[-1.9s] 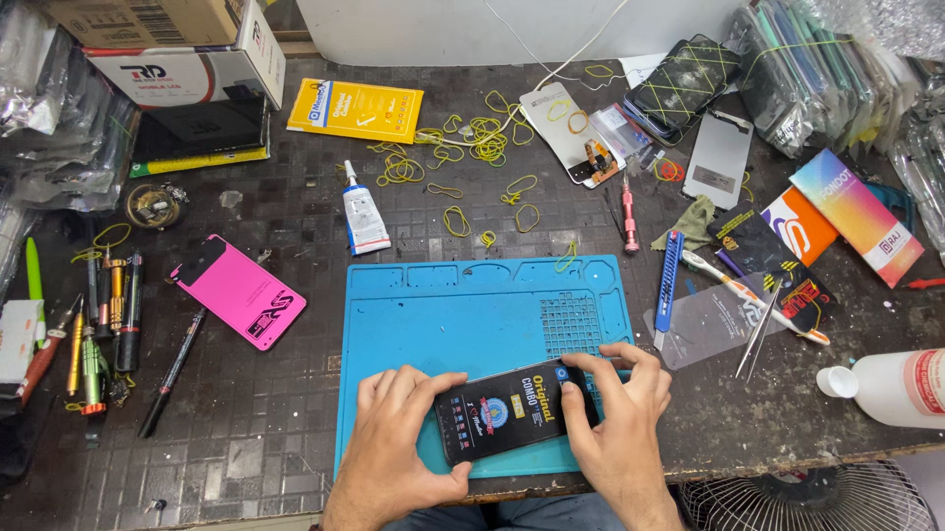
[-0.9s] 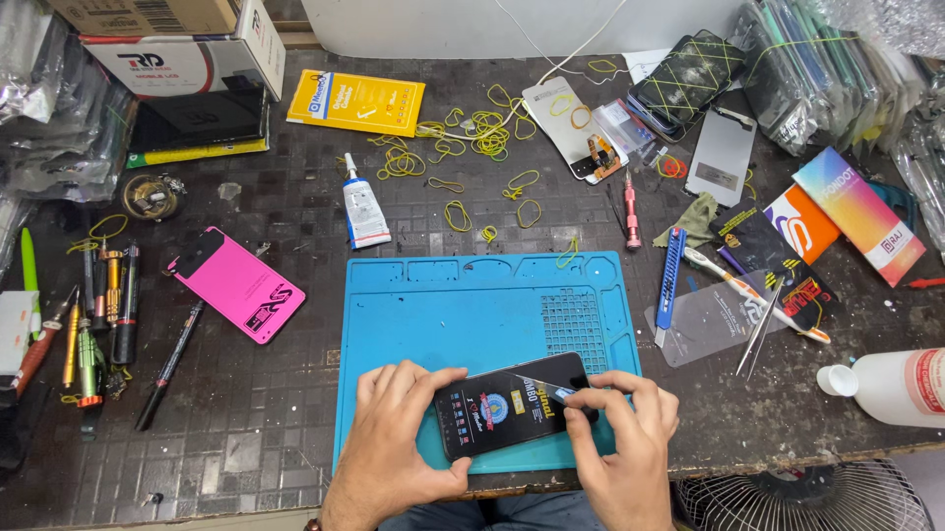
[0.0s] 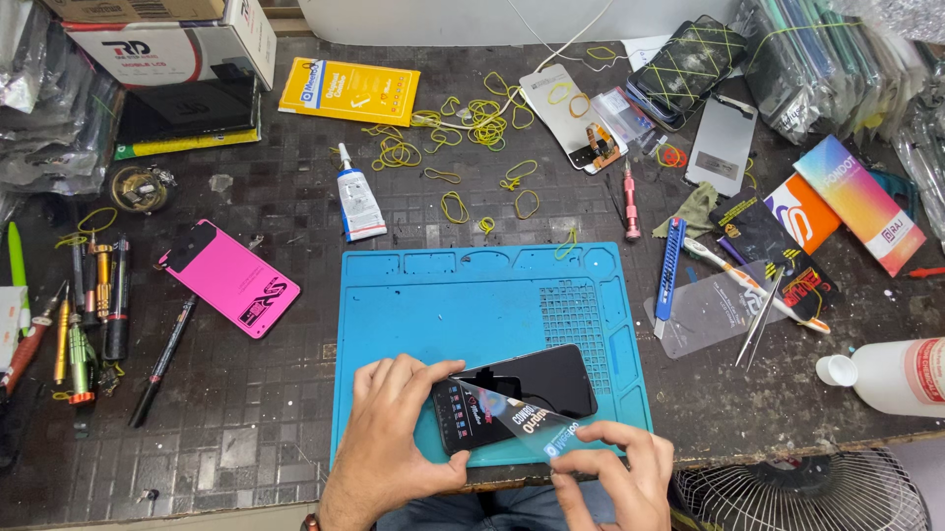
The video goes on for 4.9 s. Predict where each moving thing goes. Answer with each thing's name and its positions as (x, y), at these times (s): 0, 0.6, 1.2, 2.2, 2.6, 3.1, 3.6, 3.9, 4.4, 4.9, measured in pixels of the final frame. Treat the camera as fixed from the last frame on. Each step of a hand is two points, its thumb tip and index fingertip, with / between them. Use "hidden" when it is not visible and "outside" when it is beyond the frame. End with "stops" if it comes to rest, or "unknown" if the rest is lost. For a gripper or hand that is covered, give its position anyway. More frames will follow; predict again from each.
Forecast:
clear screen film printed 'Original Combo': (511, 414) (510, 424) (520, 437) (526, 478) (528, 464) (521, 393) stops
left hand: (463, 462)/(456, 365) (463, 462)/(455, 364) (458, 451)/(448, 364) (486, 465)/(441, 348) (485, 468)/(441, 347) (483, 463)/(441, 346) (480, 462)/(447, 355) (480, 459)/(447, 356) (477, 456)/(449, 362) (476, 457)/(452, 363)
right hand: (560, 475)/(563, 464) (554, 492)/(559, 484) (575, 492)/(582, 486) (595, 517)/(604, 510) (603, 453)/(612, 447) (600, 366)/(596, 353) (588, 362)/(583, 351) stops

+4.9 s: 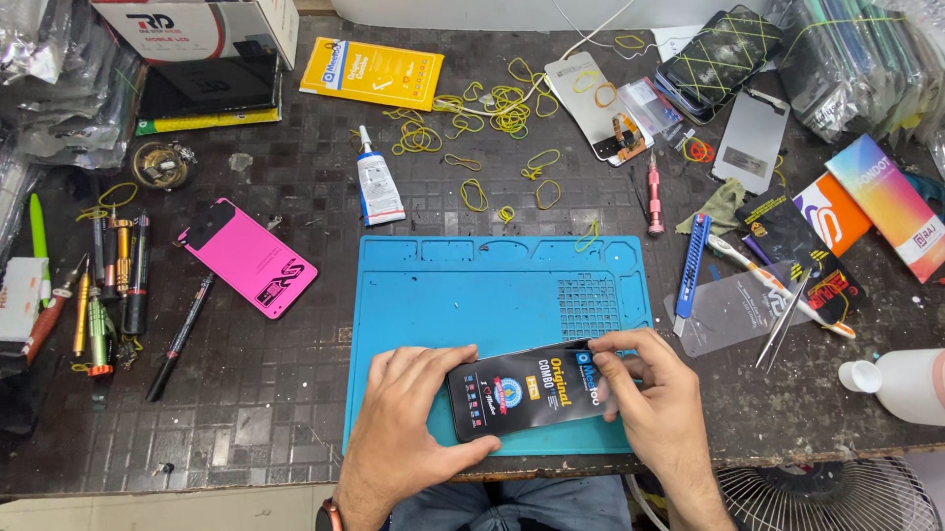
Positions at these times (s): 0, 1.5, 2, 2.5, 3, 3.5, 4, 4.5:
black smartphone: (527, 389) (528, 391) (528, 390) (531, 393) (535, 386) (545, 372) stops
clear screen film printed 'Original Combo': (530, 388) (528, 391) (528, 390) (531, 393) (535, 386) (545, 372) (550, 379) (562, 353)
black printed backing sheet with white reverse: (800, 260) (800, 260) (800, 260) (800, 260) (800, 260) (789, 250) (881, 235) (576, 399)
left hand: (490, 446)/(469, 352) (490, 443)/(468, 352) (492, 443)/(468, 352) (496, 441)/(472, 347) (517, 438)/(474, 352) (533, 426)/(491, 346) (550, 436)/(496, 370) (548, 432)/(486, 368)
right hand: (598, 358)/(593, 348) (611, 360)/(617, 336) (506, 452)/(506, 383) (604, 420)/(633, 363) (747, 330)/(791, 300) (769, 253)/(822, 233) (838, 280)/(866, 248) (546, 421)/(547, 362)

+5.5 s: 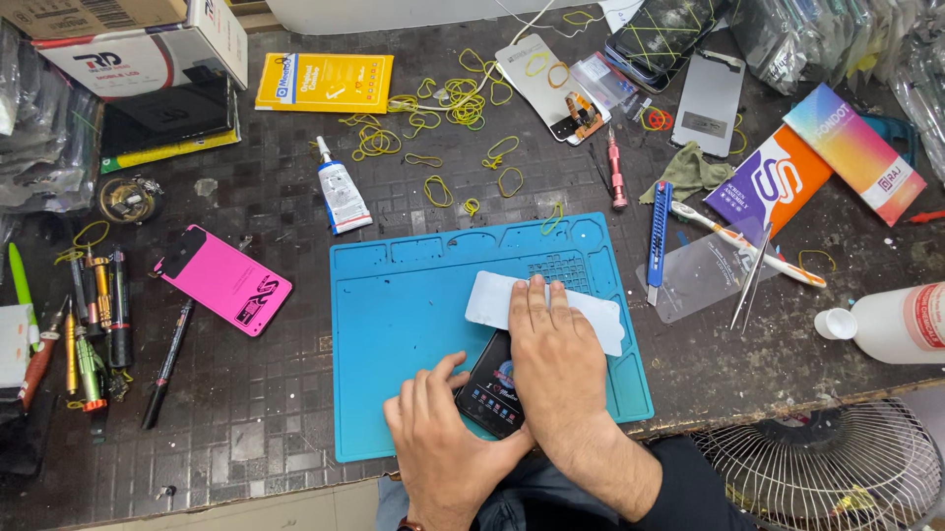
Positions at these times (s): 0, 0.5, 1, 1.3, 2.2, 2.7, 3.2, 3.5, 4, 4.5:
clear screen film printed 'Original Combo': (506, 376) (518, 365) (516, 357) (517, 351) (490, 337) hidden hidden hidden (519, 357) (517, 354)
black printed backing sheet with white reverse: (543, 313) (571, 299) (608, 298) (614, 347) (521, 377) (491, 334) (484, 326) (477, 318) (562, 303) (602, 387)
left hand: (540, 418)/(458, 358) (529, 416)/(463, 360) (489, 414)/(468, 335) (452, 378)/(494, 307) (412, 334)/(457, 291) (410, 314)/(441, 291) (407, 311)/(438, 287) (407, 309)/(438, 282) (418, 318)/(449, 286) (464, 375)/(479, 282)
right hand: (527, 335)/(528, 280) (569, 324)/(560, 264) (646, 339)/(634, 281) (625, 370)/(596, 315) (527, 406)/(492, 367) (491, 359)/(463, 330) (484, 349)/(456, 321) (471, 342)/(446, 312) (599, 332)/(578, 276) (604, 380)/(612, 364)

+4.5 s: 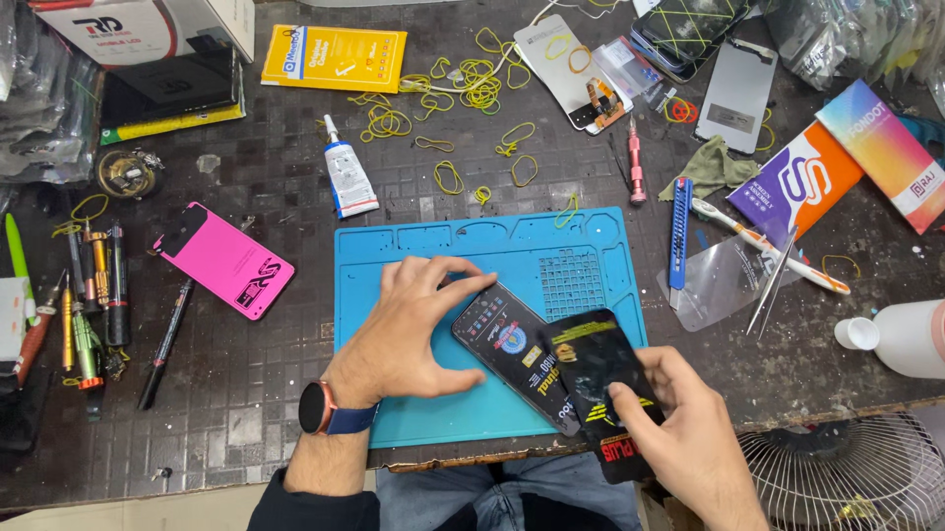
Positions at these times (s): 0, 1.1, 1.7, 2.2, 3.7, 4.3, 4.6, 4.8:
black smartphone: (529, 358) (528, 373) (518, 338) (500, 359) (506, 376) (510, 395) stops
clear screen film printed 'Original Combo': (529, 358) (529, 373) (519, 338) (501, 359) (506, 377) (510, 397) stops
black printed backing sheet with white reverse: (613, 394) (648, 312) (629, 308) stops
left hand: (472, 376)/(491, 280) (512, 419)/(476, 360) (518, 379)/(508, 346) (490, 327)/(501, 297) (461, 337)/(508, 310) (466, 337)/(508, 315) (466, 334)/(511, 324) (467, 335)/(513, 330)
right hand: (616, 386)/(624, 369) (661, 316)/(718, 275) (523, 419)/(518, 370) (527, 395)/(525, 404) (552, 346)/(536, 395) (555, 327)/(545, 374) stops

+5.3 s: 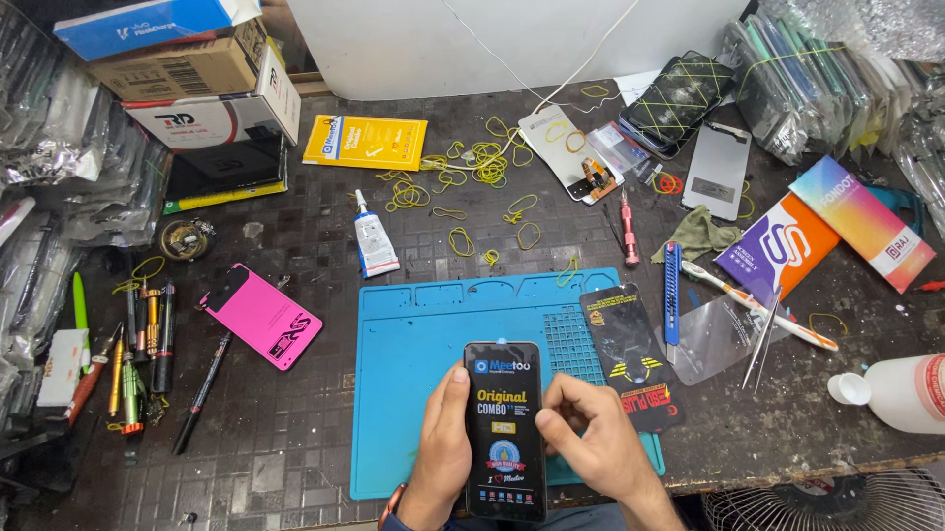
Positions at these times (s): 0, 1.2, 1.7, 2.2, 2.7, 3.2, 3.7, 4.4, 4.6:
black smartphone: (505, 431) (494, 409) (492, 411) (490, 412) stops
clear screen film printed 'Original Combo': (505, 431) (494, 409) (492, 411) (490, 412) stops
black printed backing sheet with white reverse: (629, 357) (629, 357) (629, 357) (629, 357) (629, 357) (631, 360) (703, 322) (712, 276) (712, 276)
left hand: (456, 370)/(497, 363) (424, 359)/(516, 344) (427, 362)/(521, 357) (427, 365)/(517, 361) (430, 372)/(504, 351) (426, 371)/(502, 352) (432, 368)/(520, 366) stops
right hand: (538, 410)/(550, 422) (540, 416)/(543, 394) (549, 411)/(545, 401) (552, 401)/(546, 392) (607, 399)/(642, 368) (605, 417)/(687, 358) (675, 376)/(768, 339) (610, 414)/(665, 368) (591, 426)/(643, 377)

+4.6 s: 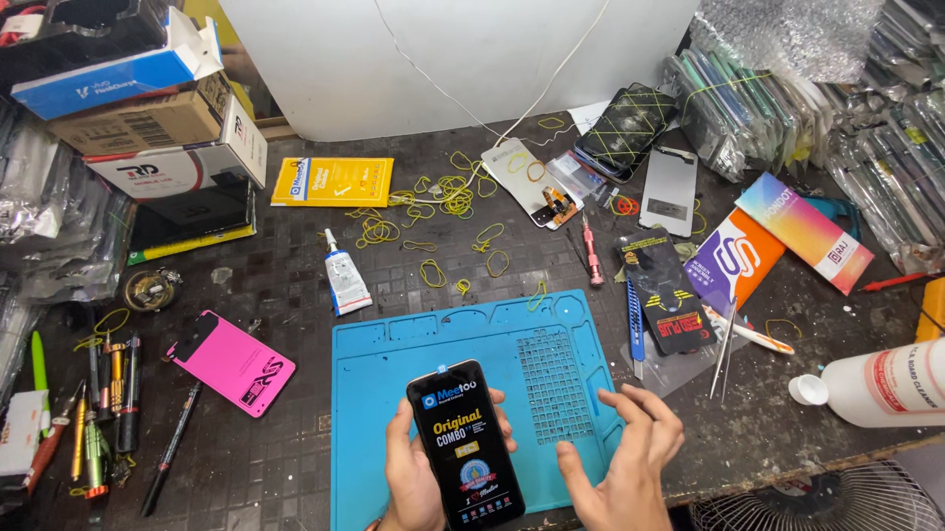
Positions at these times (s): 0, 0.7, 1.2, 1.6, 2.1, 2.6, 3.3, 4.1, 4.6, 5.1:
black smartphone: (465, 447) (479, 450) (494, 444) (490, 445) (493, 449) (493, 449) (494, 450) (500, 457) (502, 453) (513, 441)
clear screen film printed 'Original Combo': (465, 447) (479, 450) (494, 444) (490, 445) (493, 449) (493, 449) (494, 450) (500, 457) (513, 454) (513, 441)
left hand: (403, 397)/(492, 395) (450, 375)/(524, 411) (490, 363)/(544, 420) (494, 376)/(535, 418) (490, 368)/(542, 425) (487, 364)/(544, 412) (484, 364)/(543, 419) (508, 372)/(529, 415) (552, 416)/(508, 419) (531, 487)/(518, 395)
right hand: (564, 447)/(608, 394) (569, 459)/(610, 408) (567, 432)/(593, 387) (608, 449)/(646, 366) (558, 383)/(556, 359) (550, 387)/(555, 379) (549, 402)/(554, 393) (567, 415)/(572, 410) (569, 419)/(572, 416) (564, 422)/(565, 419)

